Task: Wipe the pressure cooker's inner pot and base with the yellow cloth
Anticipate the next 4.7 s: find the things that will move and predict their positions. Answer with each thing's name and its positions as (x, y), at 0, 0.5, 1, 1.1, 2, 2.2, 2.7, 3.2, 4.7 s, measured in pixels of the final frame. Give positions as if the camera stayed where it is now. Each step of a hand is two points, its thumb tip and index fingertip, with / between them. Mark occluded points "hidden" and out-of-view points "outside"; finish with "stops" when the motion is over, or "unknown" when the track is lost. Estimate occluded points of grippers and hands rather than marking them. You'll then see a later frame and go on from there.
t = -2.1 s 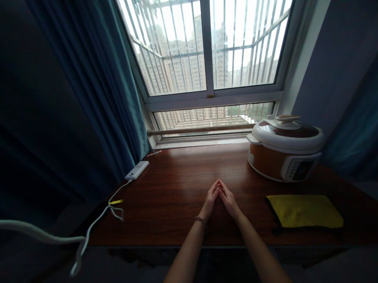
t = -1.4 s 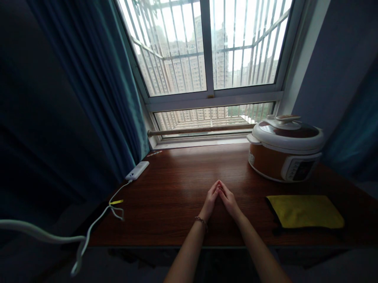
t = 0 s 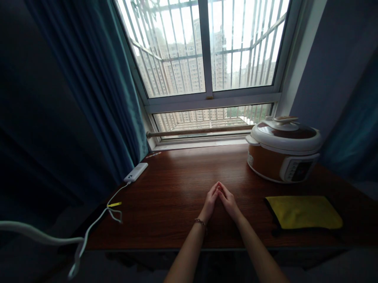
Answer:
yellow cloth: (304, 213) (304, 213) (304, 213) (304, 213) (304, 213) (304, 213) (304, 213) (259, 217) (166, 224)
left hand: (218, 190)/(220, 182) (218, 190)/(219, 182) (218, 190)/(219, 183) (218, 190)/(219, 183) (217, 190)/(219, 183) (217, 190)/(219, 183) (217, 189)/(221, 186) (221, 197)/(225, 193) (191, 224)/(188, 211)
right hand: (219, 191)/(218, 182) (219, 192)/(218, 182) (219, 192)/(218, 182) (218, 192)/(218, 183) (218, 192)/(217, 183) (218, 192)/(217, 183) (253, 201)/(258, 194) (224, 222)/(230, 209) (266, 226)/(266, 214)

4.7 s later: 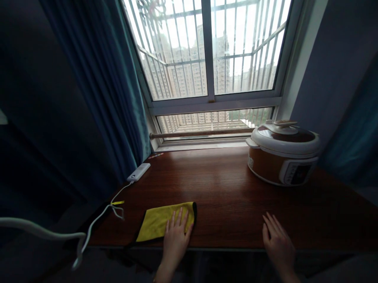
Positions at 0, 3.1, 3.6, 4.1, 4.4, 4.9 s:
yellow cloth: (167, 222) (150, 217) stops
orange and white pressure cooker body: (281, 164) (185, 170) (162, 173) (165, 173) stops
pressure cooker lid: (285, 137) (181, 144) (156, 146) stops
left hand: (191, 224)/(188, 211) (147, 139)/(152, 141) unknown
right hand: (264, 228)/(264, 216) (222, 138)/(220, 142) (198, 143)/(196, 146) (229, 171)/(222, 173) (235, 180)/(228, 182) (230, 181)/(225, 182)

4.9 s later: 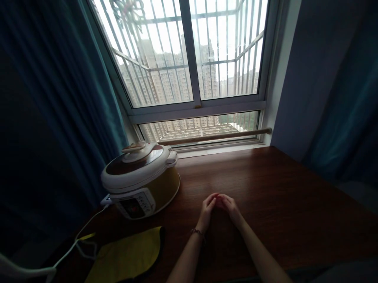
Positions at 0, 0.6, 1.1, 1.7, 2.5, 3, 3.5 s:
yellow cloth: (127, 255) (127, 255) (127, 255) (136, 256) (208, 242) (207, 239) (209, 242)
left hand: (216, 199)/(219, 195) (216, 198)/(220, 197) (199, 212)/(199, 204) (155, 255)/(151, 242) (224, 241)/(214, 229) (193, 245)/(190, 228) (192, 248)/(191, 230)
right hand: (222, 197)/(216, 197) (223, 196)/(217, 200) (225, 195)/(220, 194) (225, 196)/(220, 196) (229, 194)/(222, 195) (231, 196)/(225, 195) (197, 258)/(195, 238)

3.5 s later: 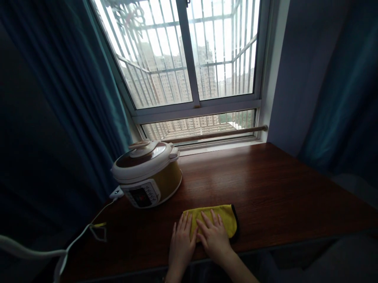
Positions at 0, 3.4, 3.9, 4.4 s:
yellow cloth: (209, 223) (230, 220) stops
orange and white pressure cooker body: (152, 186) (155, 188) (162, 185) (166, 186)
pressure cooker lid: (143, 159) (146, 159) (156, 154) (160, 156)
left hand: (194, 229)/(193, 215) (119, 167)/(118, 167) unknown
right hand: (198, 235)/(196, 220) (177, 143)/(174, 144) (187, 149)/(187, 149) (190, 149)/(190, 148)

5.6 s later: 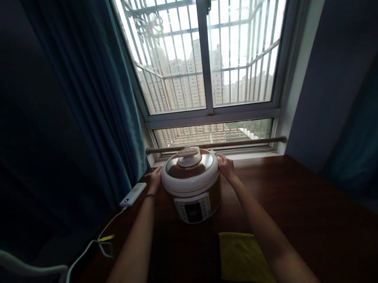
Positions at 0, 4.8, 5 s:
orange and white pressure cooker body: (194, 200) (223, 185) (222, 185)
pressure cooker lid: (190, 168) (220, 156) (222, 156)
right hand: (221, 158)/(217, 156) (251, 147)/(249, 147) (252, 147)/(249, 147)

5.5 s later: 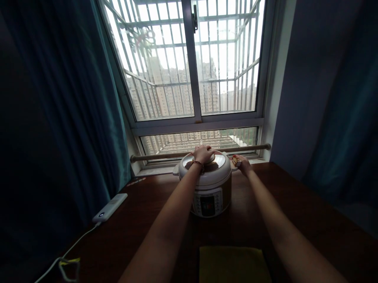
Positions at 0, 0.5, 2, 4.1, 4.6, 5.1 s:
pressure cooker lid: (204, 165) (204, 165) (204, 158) (117, 199) (124, 248) (131, 257)
left hand: (215, 151)/(211, 150) (213, 153)/(212, 151) (209, 146)/(206, 144) unknown
right hand: (236, 155)/(233, 155) (236, 156)/(234, 156) (233, 155)/(232, 155) (163, 210)/(169, 210) (161, 264)/(163, 257) (157, 270)/(165, 268)

